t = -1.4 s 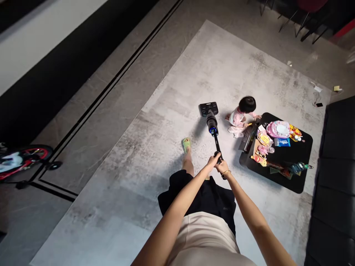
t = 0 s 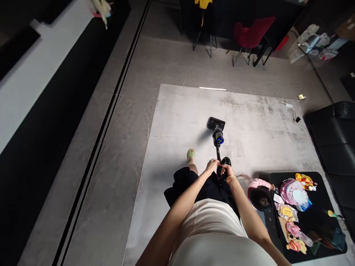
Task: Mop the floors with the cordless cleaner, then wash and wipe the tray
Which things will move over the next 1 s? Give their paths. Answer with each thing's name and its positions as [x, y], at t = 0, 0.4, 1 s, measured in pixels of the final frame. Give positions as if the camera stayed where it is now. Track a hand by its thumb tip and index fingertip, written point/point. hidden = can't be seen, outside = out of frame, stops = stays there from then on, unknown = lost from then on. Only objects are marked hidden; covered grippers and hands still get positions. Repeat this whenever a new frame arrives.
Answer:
black cordless floor cleaner: [219, 139] [223, 97] [244, 61]
left hand: [218, 160]/[219, 162] [209, 111]/[211, 110] [236, 73]/[236, 74]

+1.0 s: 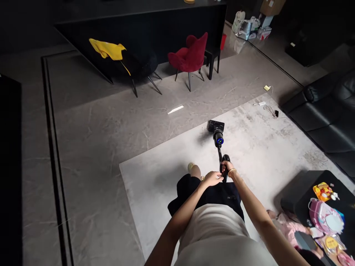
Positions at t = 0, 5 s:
black cordless floor cleaner: [219, 140] [139, 14]
left hand: [223, 179]/[223, 177] [148, 17]/[149, 23]
right hand: [223, 162]/[224, 163] [145, 19]/[148, 19]

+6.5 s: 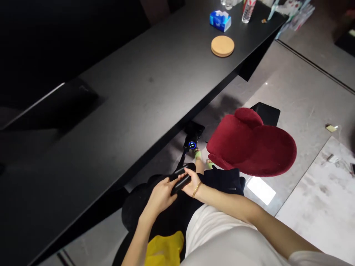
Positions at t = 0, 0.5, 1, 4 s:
black cordless floor cleaner: [190, 147] [206, 116] [226, 89] hidden
left hand: [173, 191]/[179, 180] [188, 145]/[193, 137] [208, 113]/[212, 108] [248, 91]/[249, 92]

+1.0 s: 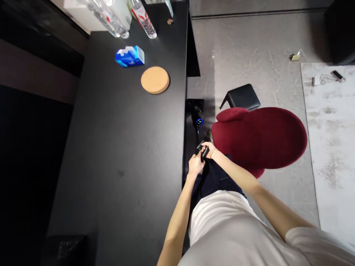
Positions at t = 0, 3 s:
left hand: [203, 161]/[201, 150] [219, 107]/[220, 105]

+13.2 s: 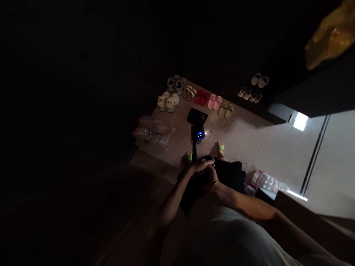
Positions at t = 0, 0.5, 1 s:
black cordless floor cleaner: hidden [183, 151] [230, 147]

